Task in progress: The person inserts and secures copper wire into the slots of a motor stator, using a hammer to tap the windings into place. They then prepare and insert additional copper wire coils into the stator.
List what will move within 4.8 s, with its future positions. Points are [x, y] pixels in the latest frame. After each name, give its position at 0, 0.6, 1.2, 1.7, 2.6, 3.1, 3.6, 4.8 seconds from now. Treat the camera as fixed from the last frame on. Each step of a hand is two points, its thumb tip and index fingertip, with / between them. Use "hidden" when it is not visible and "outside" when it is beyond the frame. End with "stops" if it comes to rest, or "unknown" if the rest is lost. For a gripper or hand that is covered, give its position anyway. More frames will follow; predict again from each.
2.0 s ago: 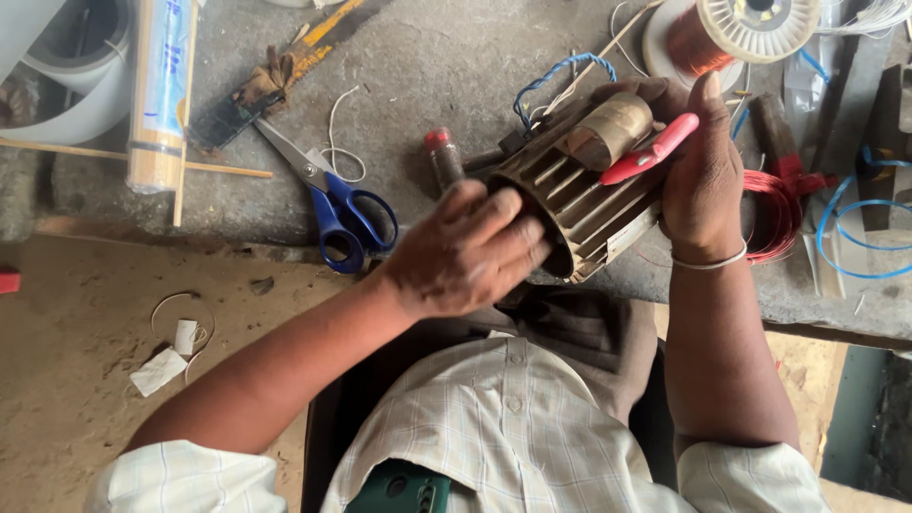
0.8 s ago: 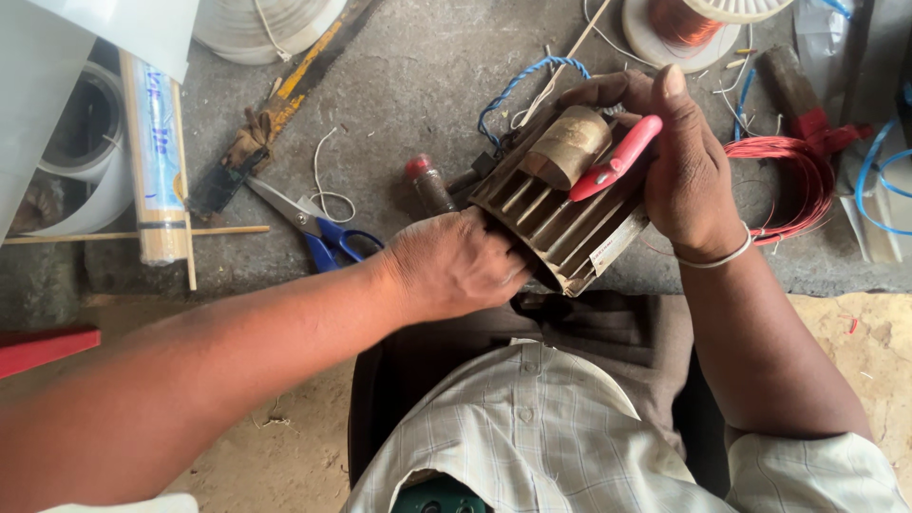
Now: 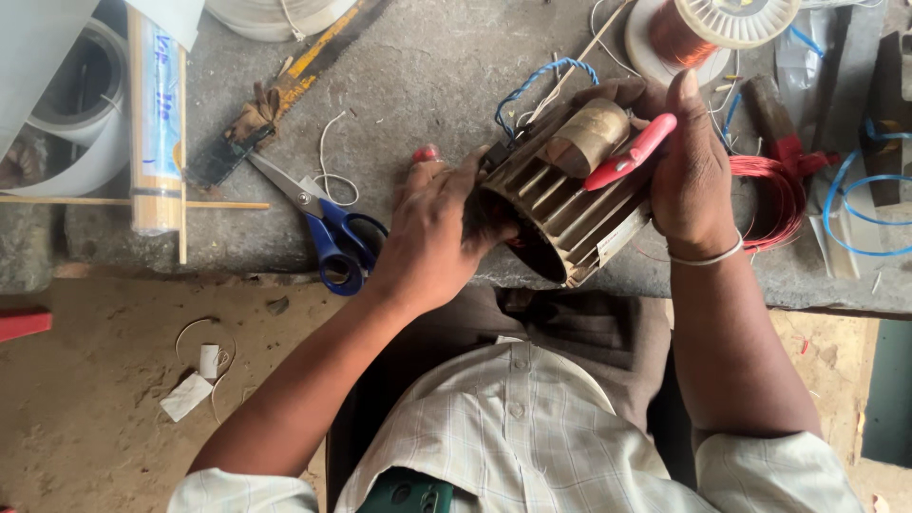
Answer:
finned motor stator with pink handle: [576, 188] [577, 186] [577, 187] [576, 186] [574, 185] [589, 176] [603, 191] [581, 220]
mallet with red-tipped head: [430, 157] [430, 157] [430, 157] [430, 157] [426, 132] [398, 326] [483, 340] [464, 347]
left hand: [513, 232]/[485, 150] [498, 218]/[485, 163] [522, 242]/[491, 172] [450, 247]/[456, 148] [390, 98]/[412, 101] [397, 344]/[382, 315] [460, 350]/[448, 320] [429, 355]/[416, 329]
right hand: [696, 75]/[602, 91] [701, 70]/[597, 104] [702, 64]/[592, 100] [697, 63]/[607, 90] [680, 65]/[594, 95] [702, 111]/[624, 104] [672, 146]/[604, 145] [636, 139]/[583, 152]

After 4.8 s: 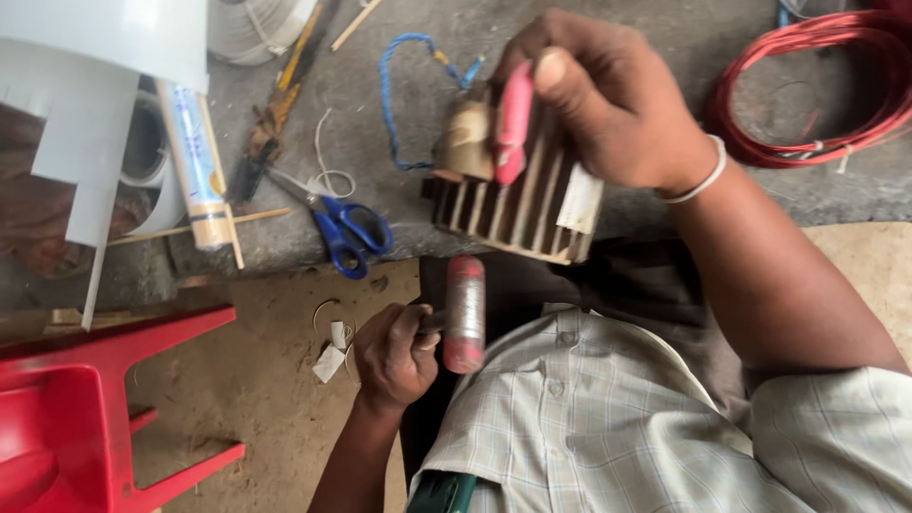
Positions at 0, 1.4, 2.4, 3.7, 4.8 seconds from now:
finned motor stator with pink handle: [516, 174] [517, 163] [520, 160] stops
mallet with red-tipped head: [439, 319] [434, 276] [470, 290] [475, 286] [457, 297]
left hand: [433, 327]/[421, 303] [431, 300]/[431, 283] [472, 305]/[461, 280] [468, 305]/[463, 280] [453, 303]/[443, 279]
right hand: [536, 68]/[515, 93] [551, 62]/[527, 83] [558, 54]/[536, 73] [562, 52]/[536, 72] [565, 36]/[538, 63]

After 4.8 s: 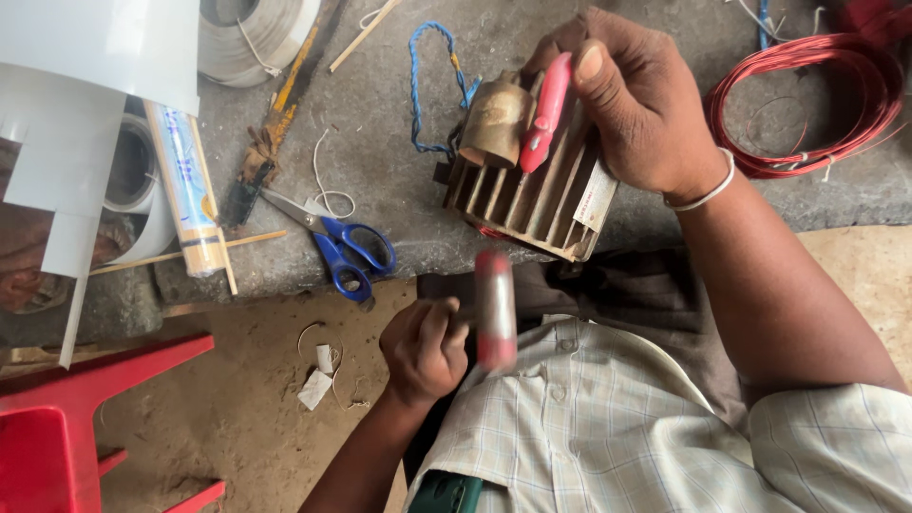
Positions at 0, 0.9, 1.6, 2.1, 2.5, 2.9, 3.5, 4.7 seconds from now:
finned motor stator with pink handle: [532, 170] [537, 159] [537, 159] [498, 192] [469, 197] [516, 183] [467, 142] [446, 136]
mallet with red-tipped head: [467, 313] [350, 375] [753, 78] [766, 163] [742, 142] [776, 71] outside outside
left hand: [460, 320]/[449, 296] [388, 378]/[369, 350] [478, 220]/[461, 206] [420, 196]/[425, 169] [422, 233]/[413, 177] [406, 253]/[403, 196] [417, 101]/[427, 68] [497, 235]/[486, 243]
right hand: [583, 57]/[547, 82] [667, 178]/[672, 116] [655, 164]/[669, 104] [672, 231]/[666, 193] [729, 220]/[748, 120] [777, 160]/[795, 1] outside [515, 205]/[505, 183]

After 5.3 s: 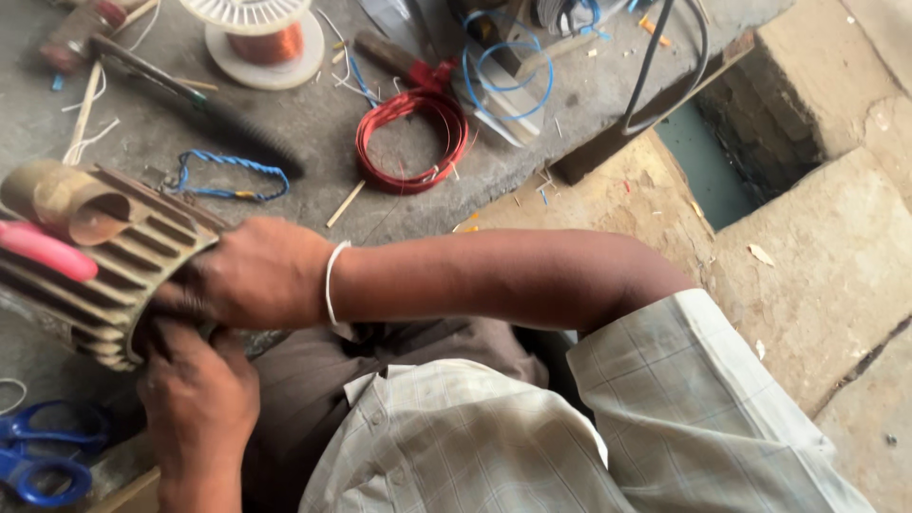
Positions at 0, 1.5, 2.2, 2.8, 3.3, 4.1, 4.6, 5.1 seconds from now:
finned motor stator with pink handle: [97, 259] [106, 253] [201, 284] [199, 317] [201, 304] [188, 283] [199, 283] [195, 294]
mallet with red-tipped head: [160, 83] [160, 83] [160, 83] [160, 83] [169, 86] [338, 31] [375, 284] [332, 304]
left hand: [235, 326]/[183, 308] [166, 388]/[143, 358] [117, 287]/[139, 273] [158, 345]/[156, 306] [133, 352]/[152, 310] [103, 220]/[170, 214] [105, 237]/[146, 222] [73, 250]/[131, 241]
right hand: [211, 305]/[205, 292] [257, 288]/[213, 276] [271, 276]/[222, 221] [283, 275]/[237, 236] [230, 151]/[208, 85] [410, 138]/[338, 22] [409, 329]/[379, 292] [378, 342]/[350, 290]

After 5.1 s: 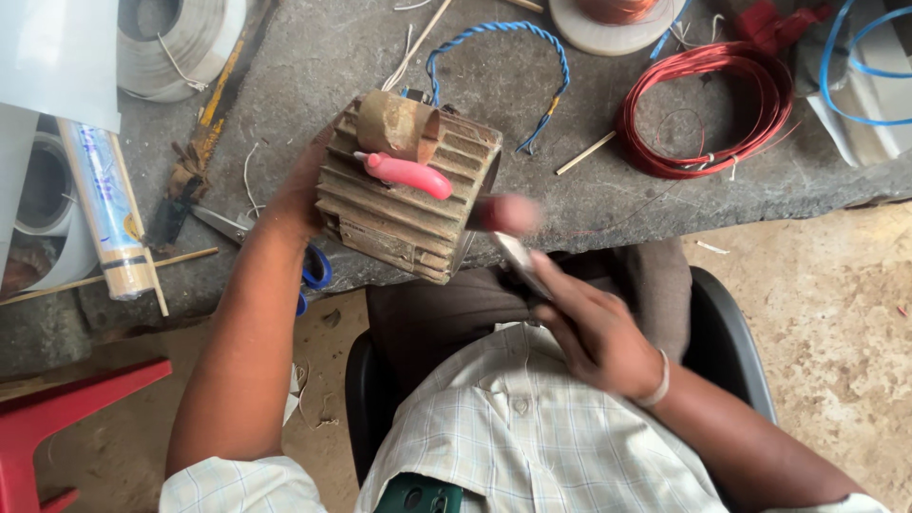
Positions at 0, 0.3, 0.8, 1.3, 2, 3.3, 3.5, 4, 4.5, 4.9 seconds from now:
finned motor stator with pink handle: [409, 188] [405, 188] [403, 186] [402, 184] [412, 188] [434, 162] [434, 159] [431, 149] stops
mallet with red-tipped head: [523, 261] [520, 259] [516, 249] [531, 271] [600, 279] [570, 192] [579, 244] [550, 245] [522, 244] [532, 252]
right hand: [545, 312]/[544, 253] [543, 312]/[540, 255] [532, 298]/[531, 238] [543, 309]/[541, 256] [691, 247]/[609, 251] [654, 160]/[562, 173] [670, 225]/[579, 227] [557, 295]/[567, 249] [536, 297]/[535, 238] [547, 297]/[541, 239]

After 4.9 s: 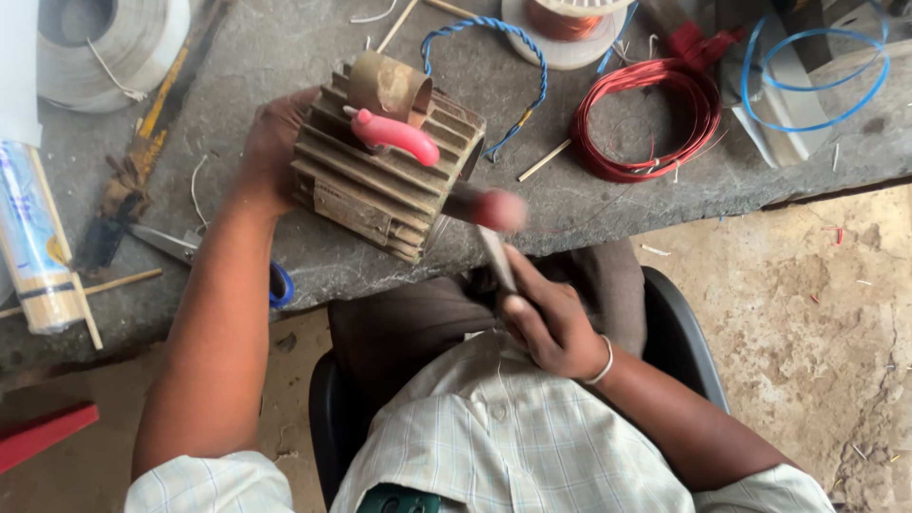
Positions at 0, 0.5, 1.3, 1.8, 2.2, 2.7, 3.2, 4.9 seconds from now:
finned motor stator with pink handle: [389, 161] [393, 161] [392, 162] [393, 161] [391, 165] [394, 183] [401, 166] [365, 199]
mallet with red-tipped head: [499, 258] [531, 275] [528, 242] [554, 257] [569, 238] [545, 244] [544, 269] outside
left hand: [347, 122]/[360, 117] [355, 123]/[367, 116] [359, 126]/[370, 114] [354, 116]/[367, 110] [352, 103]/[373, 116] [359, 113]/[384, 117] [364, 113]/[385, 113] [277, 250]/[263, 215]
right hand: [517, 301]/[508, 244] [551, 308]/[540, 258] [522, 290]/[534, 232] [542, 303]/[561, 240] [627, 192]/[561, 219] [614, 186]/[515, 232] [545, 301]/[549, 254] outside

